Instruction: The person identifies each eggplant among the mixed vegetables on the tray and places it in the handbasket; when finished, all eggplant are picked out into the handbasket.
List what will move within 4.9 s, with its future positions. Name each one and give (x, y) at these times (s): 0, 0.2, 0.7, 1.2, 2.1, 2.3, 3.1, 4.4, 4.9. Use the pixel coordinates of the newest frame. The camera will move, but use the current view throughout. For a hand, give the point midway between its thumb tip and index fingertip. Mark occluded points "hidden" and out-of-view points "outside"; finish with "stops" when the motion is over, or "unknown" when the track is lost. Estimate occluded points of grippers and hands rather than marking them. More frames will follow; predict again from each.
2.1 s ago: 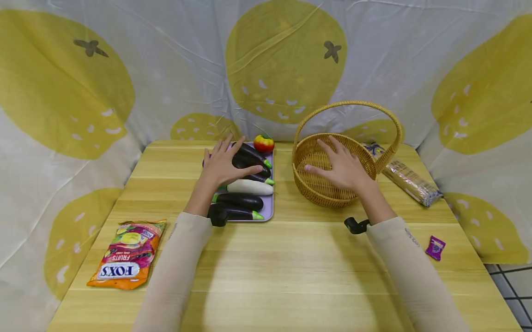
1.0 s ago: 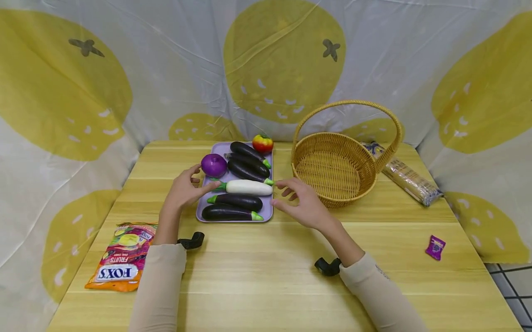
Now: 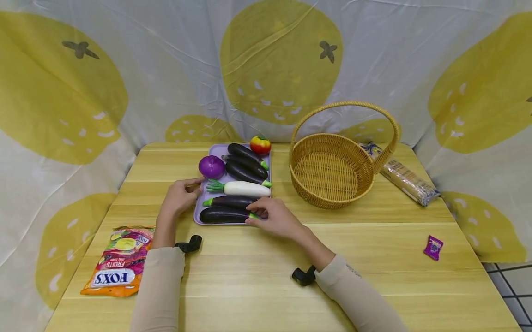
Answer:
dark purple eggplant with green stem: (227, 215) (227, 215) (227, 217) (231, 214) (283, 180) (299, 172) (322, 157) stops
right hand: (240, 217) (238, 219) (237, 219) (243, 213) (297, 185) (312, 177) (334, 160) (331, 158) (318, 168)

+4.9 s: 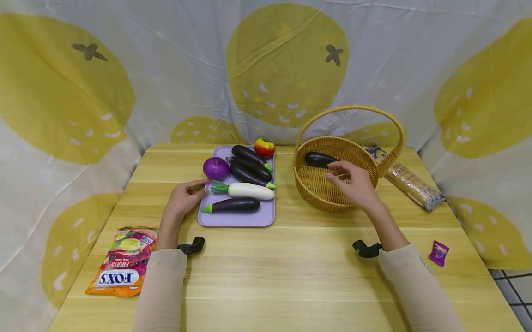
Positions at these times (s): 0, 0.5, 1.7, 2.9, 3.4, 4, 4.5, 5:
purple eggplant with green stem: (234, 205) (234, 205) (234, 205) (234, 209) (234, 209) (246, 199) (271, 187) (305, 177)
right hand: (323, 171) (293, 185) (254, 200) (241, 209) (239, 209) (255, 200) (282, 189) (315, 181)

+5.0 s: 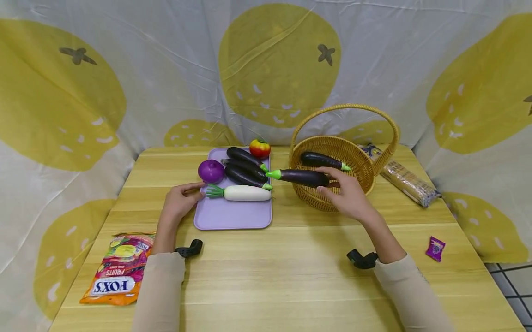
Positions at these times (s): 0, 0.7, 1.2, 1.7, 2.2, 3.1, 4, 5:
purple eggplant with green stem: (301, 177) (327, 169) stops
right hand: (311, 181) (336, 170) (333, 169) (330, 166) (326, 169) (271, 184) (256, 183) (250, 183)

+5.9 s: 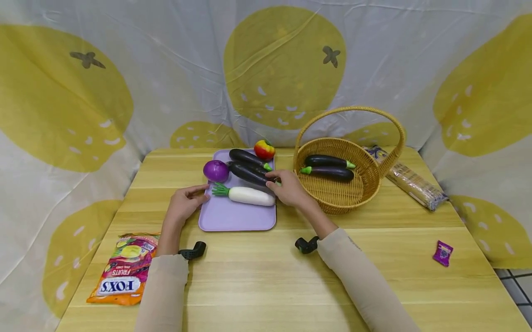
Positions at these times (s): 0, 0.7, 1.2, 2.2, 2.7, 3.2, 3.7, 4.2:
dark purple eggplant with green stem: (252, 176) (269, 177) (301, 172) (327, 175) (325, 177) stops
right hand: (260, 180) (280, 179) (311, 175) (336, 176) (334, 177) (332, 175) (324, 173) (298, 174)

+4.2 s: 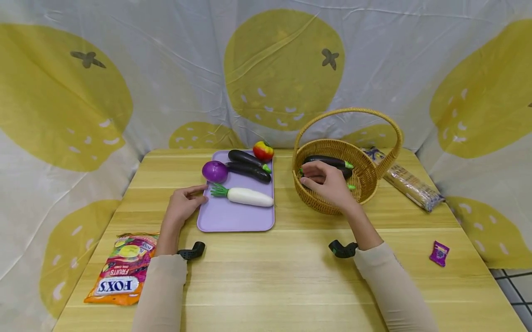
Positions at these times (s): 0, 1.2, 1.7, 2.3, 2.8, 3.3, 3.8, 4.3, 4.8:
long slender eggplant with dull stem: (249, 170) (249, 170) (249, 170) (248, 169) (247, 169) (249, 167) (250, 168) (270, 172) (312, 175)
right hand: (297, 175) (255, 172) (254, 171) (252, 171) (253, 172) (256, 170) (262, 168) (283, 173) (326, 176)

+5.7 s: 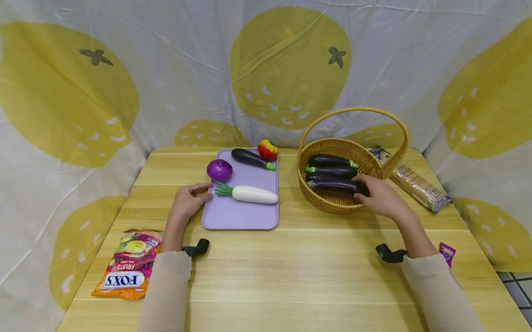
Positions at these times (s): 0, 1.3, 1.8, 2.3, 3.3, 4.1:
right hand: (348, 188) (307, 172) (271, 169) (261, 166) (257, 165) (255, 165)

